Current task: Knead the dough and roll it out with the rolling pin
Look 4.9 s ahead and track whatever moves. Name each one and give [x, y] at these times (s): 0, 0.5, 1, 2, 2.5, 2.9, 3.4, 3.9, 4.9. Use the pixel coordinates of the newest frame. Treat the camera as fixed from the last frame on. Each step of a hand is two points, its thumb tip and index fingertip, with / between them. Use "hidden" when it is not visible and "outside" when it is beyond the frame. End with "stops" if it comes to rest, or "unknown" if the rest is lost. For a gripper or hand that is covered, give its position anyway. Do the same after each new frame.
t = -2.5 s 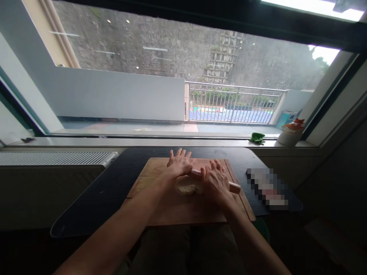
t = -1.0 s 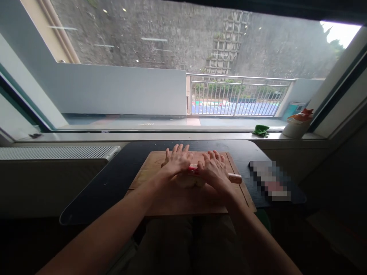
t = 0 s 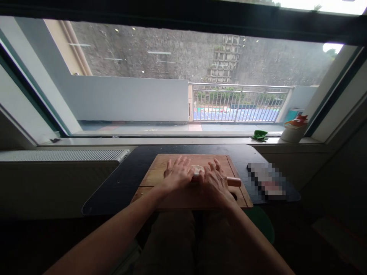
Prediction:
wooden rolling pin: [207, 180] [207, 172] [205, 170] [205, 167] [204, 167] [204, 172] [204, 165] [205, 171] [214, 160]
left hand: [194, 169]/[192, 160] [193, 159]/[190, 153] [192, 158]/[189, 151] [193, 157]/[188, 152] [192, 159]/[187, 155] [192, 165]/[190, 158] [192, 157]/[188, 151] [194, 165]/[192, 160] [199, 161]/[196, 166]
right hand: [203, 171]/[204, 170] [203, 161]/[205, 160] [202, 158]/[204, 161] [201, 156]/[202, 159] [201, 158]/[202, 161] [202, 164]/[202, 168] [200, 155]/[202, 158] [202, 163]/[203, 167] [211, 159]/[212, 159]

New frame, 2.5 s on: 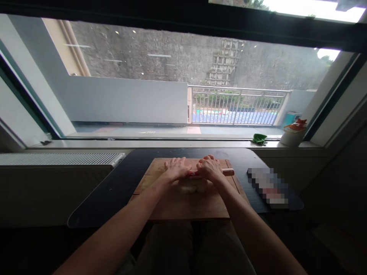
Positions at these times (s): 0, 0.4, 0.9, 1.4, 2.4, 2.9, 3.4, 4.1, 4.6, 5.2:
wooden rolling pin: [202, 173] [203, 178] [203, 171] [204, 177] [214, 166] stops
left hand: [190, 165]/[185, 160] [191, 171]/[188, 164] [190, 162]/[186, 156] [192, 171]/[190, 165] [198, 167]/[194, 172] [201, 175]/[194, 174] [199, 173]/[190, 175] [197, 171]/[192, 175] [198, 171]/[196, 173] [205, 173]/[205, 174]
right hand: [200, 163]/[201, 167] [200, 170]/[201, 174] [199, 160]/[201, 163] [201, 170]/[202, 173] [211, 165]/[212, 164] [210, 164]/[211, 163] [210, 165]/[212, 164] [209, 166]/[210, 166] [208, 166]/[209, 166] [207, 165]/[207, 163]

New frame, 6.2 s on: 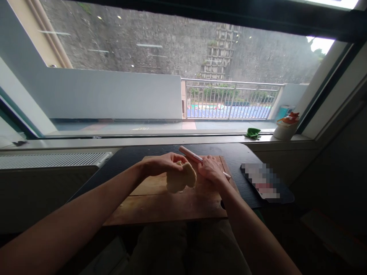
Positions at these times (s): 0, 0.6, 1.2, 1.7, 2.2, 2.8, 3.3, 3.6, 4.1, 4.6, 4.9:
wooden rolling pin: [204, 163] [205, 163] [195, 175] [196, 178] [195, 172] [195, 170] [194, 172] [194, 169] [194, 172] [194, 170] [204, 163]
left hand: [187, 169]/[189, 167] [183, 176]/[181, 169] [173, 157]/[175, 155] [175, 166]/[177, 161] [183, 154]/[180, 148] [181, 155]/[176, 150] [178, 163]/[174, 156] [180, 154]/[174, 147] [176, 166]/[175, 159] [176, 148]/[178, 146] [183, 167]/[181, 170]
right hand: [200, 162]/[201, 161] [201, 163]/[201, 161] [193, 175]/[194, 175] [192, 170]/[195, 169] unknown

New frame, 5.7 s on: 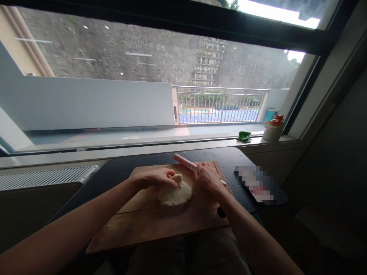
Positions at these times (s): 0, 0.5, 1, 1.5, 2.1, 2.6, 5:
wooden rolling pin: [199, 170] [199, 170] [196, 172] [182, 184] [183, 180] [179, 193] [203, 174]
piece of pale dough: [175, 192] [180, 178] [173, 192] [174, 194] [174, 193] [175, 194] [170, 197]
left hand: [180, 186]/[179, 184] [176, 175]/[173, 164] [166, 190]/[165, 188] [169, 170]/[168, 170] [173, 167]/[169, 162] [169, 185]/[169, 177] [156, 186]/[156, 193]
right hand: [195, 171]/[196, 167] [195, 172]/[197, 170] [196, 173]/[196, 173] [184, 169]/[187, 170] [186, 164]/[191, 166] [187, 180]/[190, 180] [173, 176]/[179, 180]

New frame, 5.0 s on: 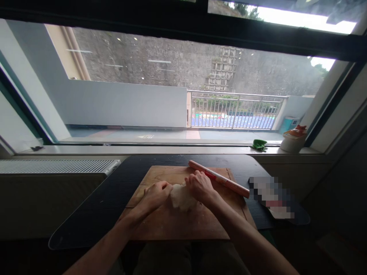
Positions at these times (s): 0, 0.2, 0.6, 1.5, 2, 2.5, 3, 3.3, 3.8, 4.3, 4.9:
piece of pale dough: [183, 197] [186, 198] [184, 198] [183, 176] [192, 185] [192, 193] [198, 196] [198, 188] [199, 208] [201, 182] [201, 179]
left hand: [171, 185]/[170, 192] [170, 186]/[171, 193] [171, 186]/[173, 188] [185, 184]/[182, 190] [194, 193]/[189, 202] [196, 194]/[194, 196] [195, 201]/[194, 200] [193, 192]/[193, 191] [199, 202]/[199, 197] [189, 192]/[187, 178] [193, 188]/[191, 175]
right hand: [187, 177]/[192, 182] [188, 177]/[192, 182] [185, 176]/[191, 184] [192, 164]/[193, 168] [205, 176]/[202, 183] [193, 180]/[190, 178] [204, 190]/[201, 184] [208, 189]/[201, 181] [209, 202]/[202, 194] [209, 179]/[205, 172] [205, 181]/[204, 171]

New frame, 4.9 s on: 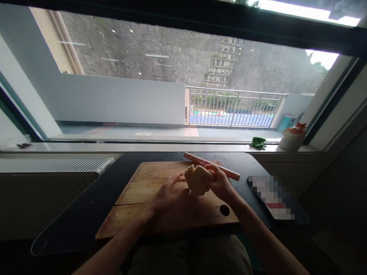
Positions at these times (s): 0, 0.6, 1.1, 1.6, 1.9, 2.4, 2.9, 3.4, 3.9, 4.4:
piece of pale dough: [197, 180] [190, 184] [186, 173] [182, 182] [179, 175] [180, 176] [181, 180] [181, 172] [182, 189] [181, 176]
left hand: [189, 189]/[188, 175] [181, 182]/[184, 184] [183, 186]/[182, 184] unknown
right hand: [202, 181]/[201, 171] [194, 176]/[192, 173] [192, 175]/[193, 176] [187, 176]/[189, 179] [184, 176]/[186, 177] [184, 178]/[184, 178] [188, 177]/[188, 178] [191, 174]/[186, 171] [192, 177]/[188, 178] unknown

